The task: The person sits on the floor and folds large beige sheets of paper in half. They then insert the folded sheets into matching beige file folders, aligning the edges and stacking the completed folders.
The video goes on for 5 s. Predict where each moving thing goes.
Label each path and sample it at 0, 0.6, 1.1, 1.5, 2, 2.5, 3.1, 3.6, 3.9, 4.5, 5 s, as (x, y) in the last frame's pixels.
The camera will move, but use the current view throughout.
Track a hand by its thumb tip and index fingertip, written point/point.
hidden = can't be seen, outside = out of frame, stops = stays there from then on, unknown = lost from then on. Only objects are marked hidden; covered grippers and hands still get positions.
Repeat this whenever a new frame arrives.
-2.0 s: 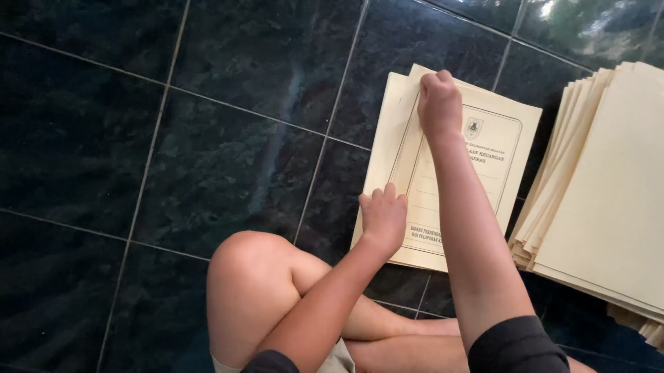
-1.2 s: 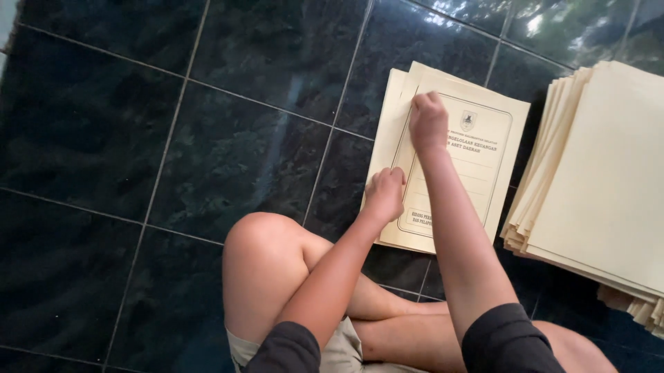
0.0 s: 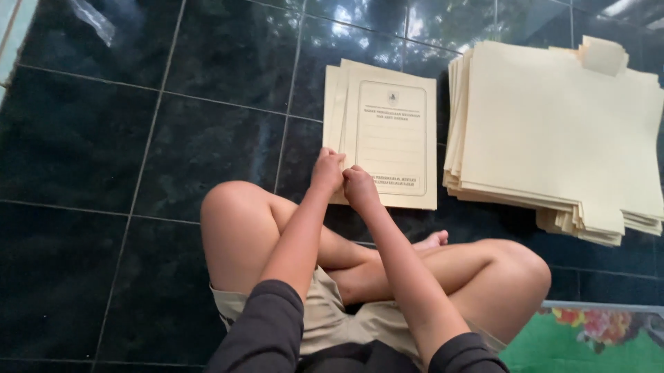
left hand: (340, 167)/(344, 157) (349, 170)/(343, 155) (349, 172)/(335, 144) (337, 162)/(328, 147) (336, 159)/(334, 144) (338, 157)/(334, 144) (341, 174)/(337, 150) (339, 163)/(337, 150) (339, 156)/(319, 140) (345, 154)/(323, 150) (348, 152)/(329, 151)
right hand: (345, 180)/(344, 182) (347, 198)/(348, 202) (347, 190)/(344, 180) (348, 177)/(341, 155) (343, 168)/(335, 164) (341, 191)/(337, 194) (402, 181)/(404, 170) (406, 176)/(428, 171) (401, 172)/(415, 179) (402, 163)/(410, 176) (408, 164)/(411, 165)

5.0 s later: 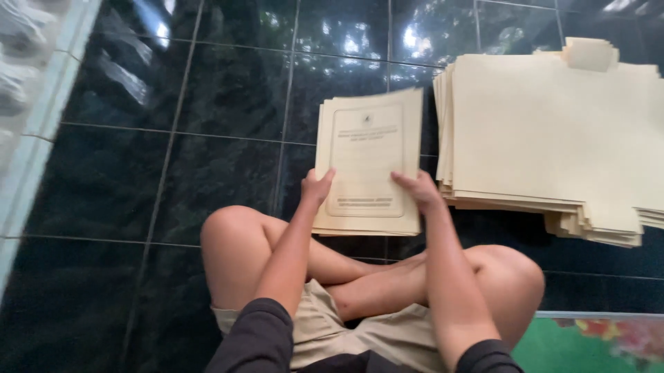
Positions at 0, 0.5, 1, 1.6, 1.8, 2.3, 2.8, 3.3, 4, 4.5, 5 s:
stack of printed beige folders: (368, 162) (379, 132) (379, 166) (363, 145) (368, 138) (378, 133) (370, 140) (378, 132) (352, 149) (362, 144) (414, 139)
left hand: (337, 171)/(322, 173) (319, 153)/(321, 156) (329, 161)/(327, 162) (330, 145)/(327, 135) (327, 148)/(324, 148) (333, 153)/(320, 150) (333, 159)/(325, 152) (331, 159)/(328, 151) (323, 174)/(312, 169) (329, 171)/(317, 162) (346, 168)/(332, 147)
right hand: (392, 175)/(398, 176) (401, 164)/(406, 166) (411, 171)/(417, 163) (423, 153)/(429, 139) (408, 168)/(407, 158) (404, 175)/(403, 163) (411, 178)/(413, 163) (400, 180)/(406, 168) (387, 192)/(397, 185) (389, 189)/(401, 178) (408, 176)/(419, 173)

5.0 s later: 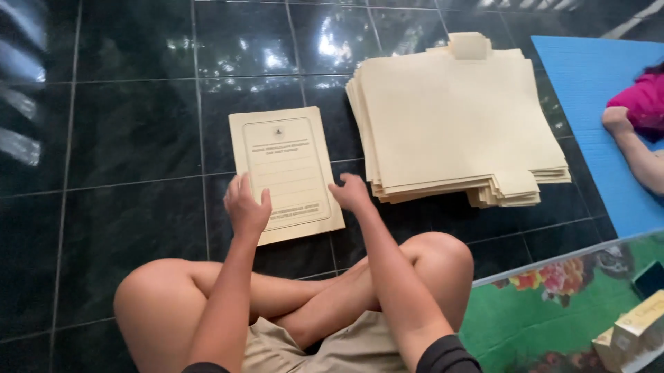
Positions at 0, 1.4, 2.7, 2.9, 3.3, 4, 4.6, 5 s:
stack of printed beige folders: (286, 173) (151, 289) stops
large beige folder sheet with tabs: (456, 117) (459, 124) (267, 179) (267, 177) (264, 171) (248, 161) (236, 182) (245, 171)
left hand: (268, 192)/(248, 174) (377, 178)/(361, 165) (294, 234)/(277, 210) (275, 225)/(252, 202) (249, 224)/(208, 212) (260, 223)/(220, 204) (290, 259)/(286, 219) (284, 244)/(286, 229)
right hand: (331, 186)/(343, 180) (385, 167)/(388, 164) (348, 193)/(368, 176) (360, 179)/(366, 174) (362, 190)/(369, 176) (344, 181)/(343, 168) (351, 185)/(349, 178) (353, 182)/(351, 176)

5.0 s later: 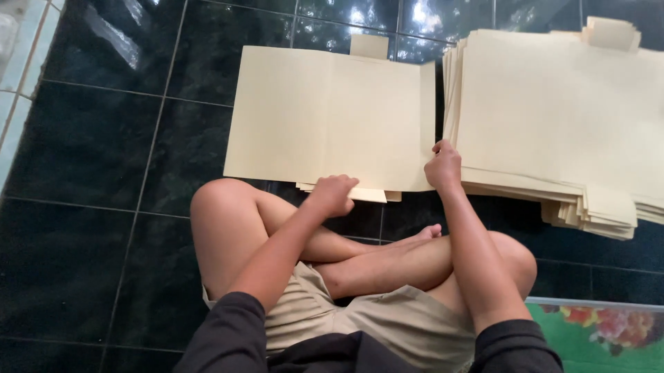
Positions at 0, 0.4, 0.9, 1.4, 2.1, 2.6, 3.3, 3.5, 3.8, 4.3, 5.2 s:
left hand: (349, 200)/(354, 186) (338, 177)/(332, 161) (340, 182)/(341, 180) (343, 185)/(341, 182) (344, 183)/(343, 180) (348, 185)/(342, 183) (345, 188)/(345, 181) (344, 187)/(344, 181) (345, 186)/(344, 179) (344, 186)/(345, 180) (349, 187)/(342, 182)
right hand: (434, 159)/(434, 152) (400, 155)/(405, 145) (347, 188)/(354, 187) (356, 190)/(362, 189) (383, 190)/(386, 190) (368, 186)/(374, 188) (353, 183)/(356, 185) (351, 183)/(354, 186) (351, 185)/(356, 188) (372, 188)/(375, 189) (358, 189)/(359, 190)

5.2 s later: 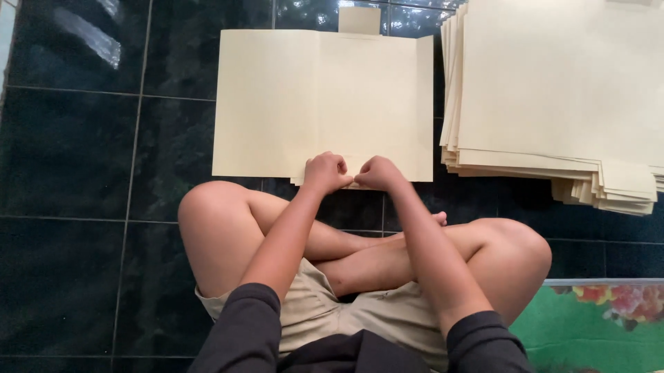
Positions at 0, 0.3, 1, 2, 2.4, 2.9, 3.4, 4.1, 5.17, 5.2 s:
large beige folder sheet with tabs: (322, 104) (325, 104) (326, 103) (294, 100) (286, 110) (283, 108) (280, 116) (284, 124) (285, 119) (285, 118)
left hand: (350, 179)/(343, 173) (351, 178)/(346, 173) (347, 175)/(347, 154) (322, 154)/(318, 157) (315, 162)/(317, 154) (351, 174)/(359, 161) (369, 197)/(375, 177) (373, 196)/(375, 161) stops
right hand: (360, 181)/(360, 182) (364, 180)/(367, 180) (401, 156)/(406, 158) (393, 158)/(400, 150) (380, 167)/(389, 159) (375, 162)/(372, 161) (381, 155)/(375, 156) (393, 179)/(385, 177) (387, 204)/(382, 203) (386, 203)/(382, 203)

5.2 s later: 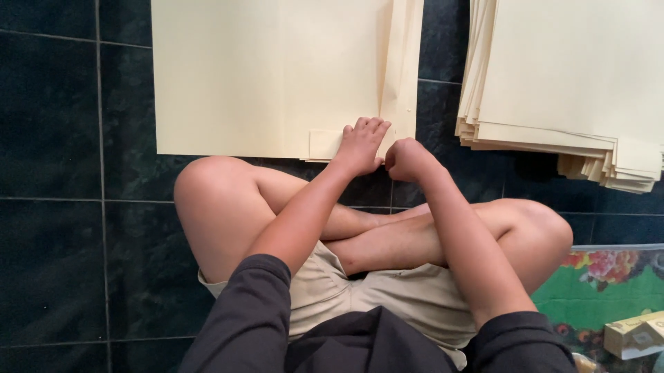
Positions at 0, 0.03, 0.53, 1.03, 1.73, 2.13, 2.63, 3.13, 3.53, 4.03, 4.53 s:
large beige folder sheet with tabs: (282, 64) (282, 64) (283, 66) (286, 77) (289, 80) (289, 81) (288, 78) (290, 85) (289, 87) (293, 94) (297, 110)
left hand: (380, 160)/(385, 124) (380, 160)/(385, 124) (379, 162)/(389, 127) (378, 169)/(387, 140) (380, 171)/(389, 141) (381, 168)/(388, 137) (378, 161)/(386, 131) (379, 163)/(386, 133) (383, 164)/(388, 144) (386, 108)/(379, 109) (344, 55)/(342, 31)
right hand: (394, 171)/(387, 170) (394, 170)/(388, 169) (397, 119)/(396, 119) (399, 100)/(398, 104) (402, 72)/(399, 73) (401, 49)/(399, 50) (405, 12)/(402, 12) (402, 5)/(403, 6) (352, 2)/outside (367, 49)/(362, 29) (353, 40)/(343, 25)

